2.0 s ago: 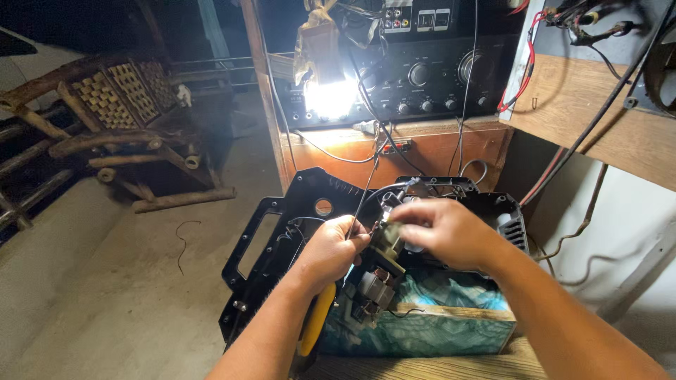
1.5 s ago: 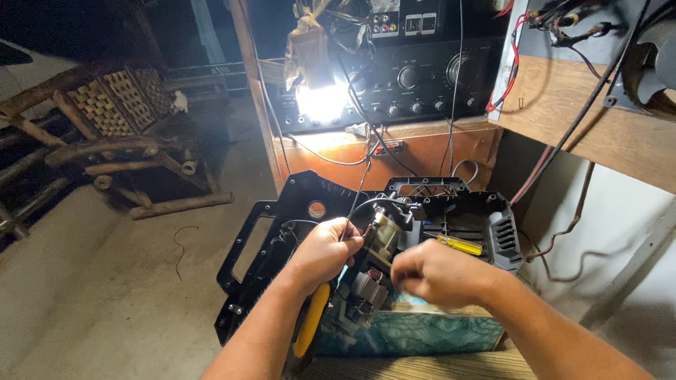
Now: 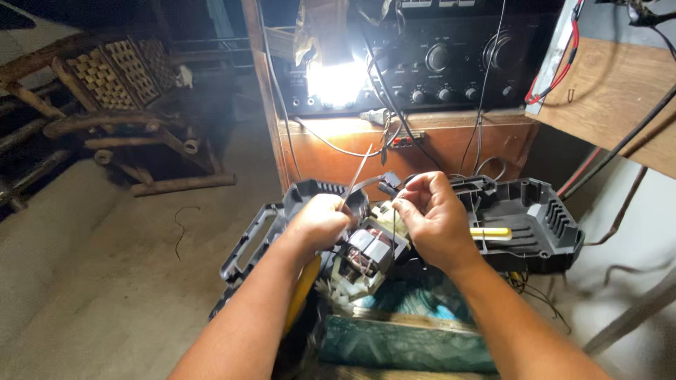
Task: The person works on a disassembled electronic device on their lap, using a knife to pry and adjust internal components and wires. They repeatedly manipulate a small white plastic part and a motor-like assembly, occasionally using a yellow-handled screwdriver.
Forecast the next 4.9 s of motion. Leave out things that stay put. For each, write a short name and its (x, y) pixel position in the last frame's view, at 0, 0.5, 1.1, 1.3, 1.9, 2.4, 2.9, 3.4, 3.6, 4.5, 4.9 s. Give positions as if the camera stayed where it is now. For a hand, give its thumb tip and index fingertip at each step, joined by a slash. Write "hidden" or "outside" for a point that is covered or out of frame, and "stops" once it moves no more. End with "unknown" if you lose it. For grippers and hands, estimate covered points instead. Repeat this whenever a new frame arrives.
yellow-handled kitchen knife: (331, 227) (320, 228) (326, 233) (321, 231) (335, 223) (315, 194) (349, 234) (355, 227) (343, 205) (361, 197) (368, 233)
electric motor assembly with wires: (370, 251) (358, 250) (361, 256) (358, 257) (360, 256) (358, 257) (365, 261) (360, 264) (363, 256) (361, 258) (365, 271)
left hand: (350, 223)/(355, 223) (340, 211)/(344, 212) (349, 222)/(346, 225) (343, 221)/(343, 219) (358, 233)/(338, 238) (344, 190)/(322, 193) (378, 239)/(356, 217) (379, 242)/(344, 213) (359, 211)/(338, 214) (372, 203)/(368, 203) (396, 238)/(363, 190)
right hand: (396, 202)/(407, 188) (375, 206)/(378, 198) (389, 213)/(387, 205) (379, 225)/(383, 206) (383, 218)/(397, 200) (381, 222)/(374, 214) (394, 217)/(376, 231) (398, 204)/(382, 223) (390, 224)/(375, 217) (378, 228)/(378, 224) (393, 232)/(381, 231)

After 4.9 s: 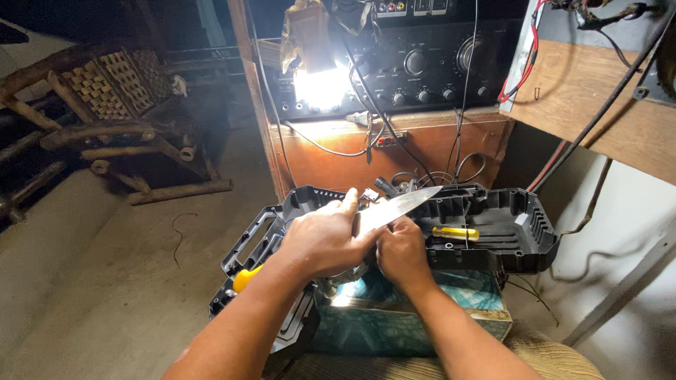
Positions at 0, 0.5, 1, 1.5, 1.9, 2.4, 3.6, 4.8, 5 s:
left hand: (379, 230)/(348, 188) (368, 236)/(354, 203) (362, 235)/(344, 185) (366, 239)/(354, 193) (363, 234)/(362, 202) (363, 237)/(362, 205) (363, 236)/(328, 235) (369, 232)/(351, 216) (367, 233)/(352, 220)
right hand: (378, 226)/(367, 226) (372, 221)/(361, 219) (369, 218)/(359, 212) (378, 228)/(364, 227) (377, 222)/(365, 218) (378, 225)/(365, 225) (375, 216)/(362, 220) (387, 232)/(374, 227) (382, 238)/(368, 237)

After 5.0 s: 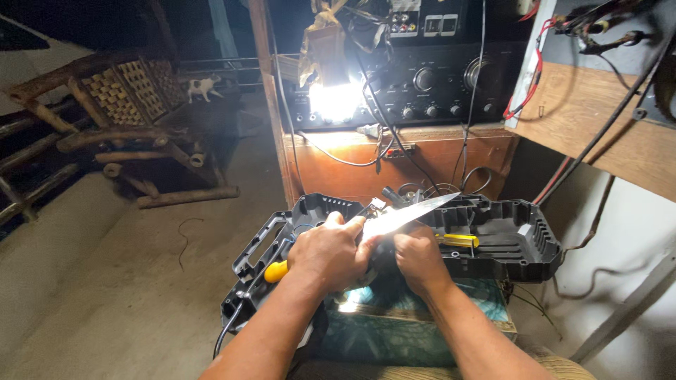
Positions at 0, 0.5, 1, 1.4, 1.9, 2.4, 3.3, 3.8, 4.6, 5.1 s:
yellow-handled kitchen knife: (365, 230) (364, 231) (365, 228) (364, 231) (365, 230) (366, 229) (357, 221) (365, 226) (348, 200) (347, 208)
electric motor assembly with wires: (372, 268) (371, 268) (372, 267) (371, 268) (372, 268) (371, 267) (366, 259) (368, 262) (359, 255) (358, 258)
left hand: (378, 240)/(363, 227) (378, 240)/(360, 229) (379, 237)/(361, 220) (379, 239)/(362, 224) (380, 239)/(361, 226) (380, 239)/(362, 228) (368, 229)/(349, 223) (373, 236)/(357, 217) (365, 215)/(363, 218) (361, 222)/(357, 229)
right hand: (390, 246)/(377, 244) (392, 240)/(380, 240) (387, 238)/(376, 238) (388, 238)/(376, 232) (394, 244)/(384, 237) (393, 242)/(382, 240) (383, 225)/(372, 223) (387, 228)/(377, 225) (378, 229)/(368, 230) (373, 233)/(370, 231)

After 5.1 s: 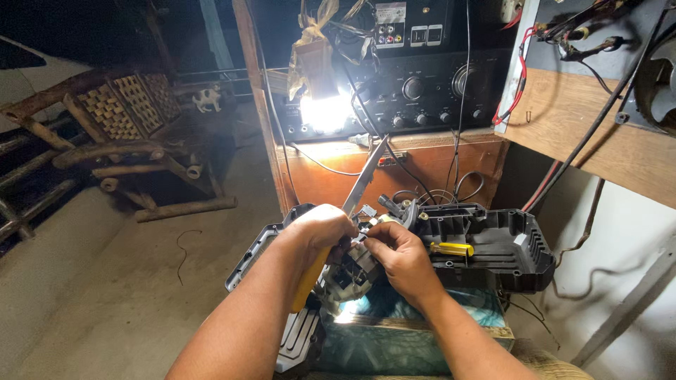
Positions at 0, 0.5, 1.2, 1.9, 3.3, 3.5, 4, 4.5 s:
yellow-handled kitchen knife: (341, 218) (359, 229) (365, 241) (372, 233) (374, 237) (374, 238) (372, 237) (377, 235)
electric motor assembly with wires: (354, 268) (357, 270) (359, 278) (362, 276) (371, 273) stops
left hand: (355, 232)/(351, 239) (359, 236)/(348, 237) (369, 262)/(356, 247) (377, 255)/(370, 222) (378, 250)/(360, 246) (377, 251)/(360, 246) (372, 250)/(358, 248) (378, 251)/(364, 246)
right hand: (368, 242)/(364, 240) (374, 235)/(368, 235) (387, 250)/(370, 245) (380, 241)/(369, 237) (390, 247)/(377, 244) (392, 247)/(378, 239) (389, 245)/(372, 239) (384, 248)/(370, 252)

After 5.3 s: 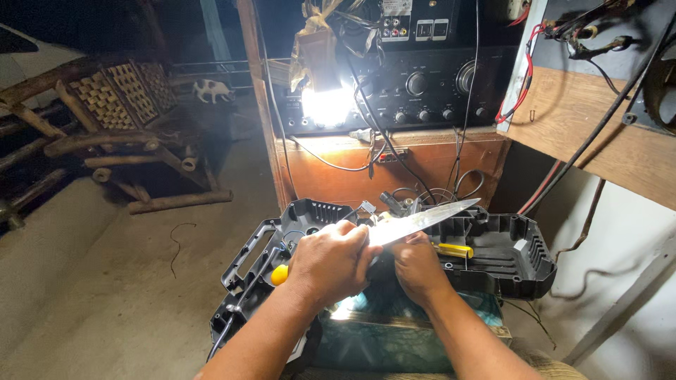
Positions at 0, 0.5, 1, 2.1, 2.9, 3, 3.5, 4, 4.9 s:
yellow-handled kitchen knife: (376, 234) (378, 237) (376, 239) (371, 236) (369, 237) (370, 235) (376, 231) (374, 233) (325, 221)
electric motor assembly with wires: (373, 272) (374, 272) (372, 272) (371, 270) (370, 269) (372, 268) (378, 262) (377, 265) (353, 261)
left hand: (376, 248)/(359, 248) (378, 253)/(362, 246) (375, 253)/(362, 244) (371, 248)/(362, 241) (371, 250)/(357, 246) (373, 245)/(359, 244) (379, 245)/(365, 241) (373, 248)/(361, 243) (340, 220)/(332, 231)
right hand: (383, 247)/(371, 250) (384, 251)/(367, 250) (379, 241)/(370, 234) (382, 246)/(370, 244) (384, 242)/(368, 240) (387, 244)/(368, 240) (391, 243)/(375, 238) (388, 247)/(376, 241) (377, 231)/(371, 231)

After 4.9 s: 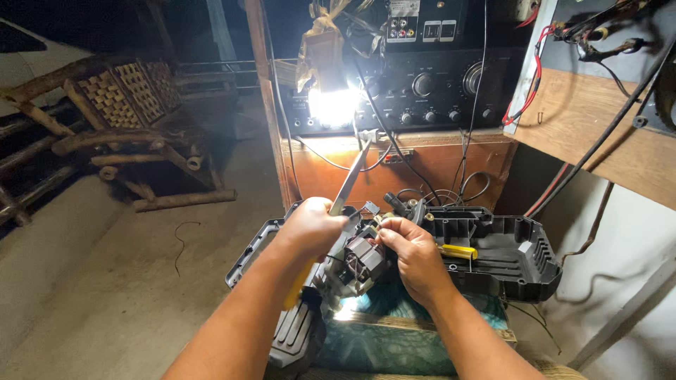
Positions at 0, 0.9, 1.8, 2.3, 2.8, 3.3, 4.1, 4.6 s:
yellow-handled kitchen knife: (330, 222) (313, 237) (312, 242) (306, 251) stops
electric motor assembly with wires: (357, 262) (354, 262) (354, 263) (365, 267) (365, 273) (366, 273) (364, 269) (368, 267)
left hand: (344, 220)/(336, 231) (317, 240)/(310, 239) (334, 221)/(335, 218) (368, 226)/(366, 226) (368, 227)/(363, 227) (370, 230)/(363, 228) (367, 224)/(361, 225) (369, 229)/(367, 231)

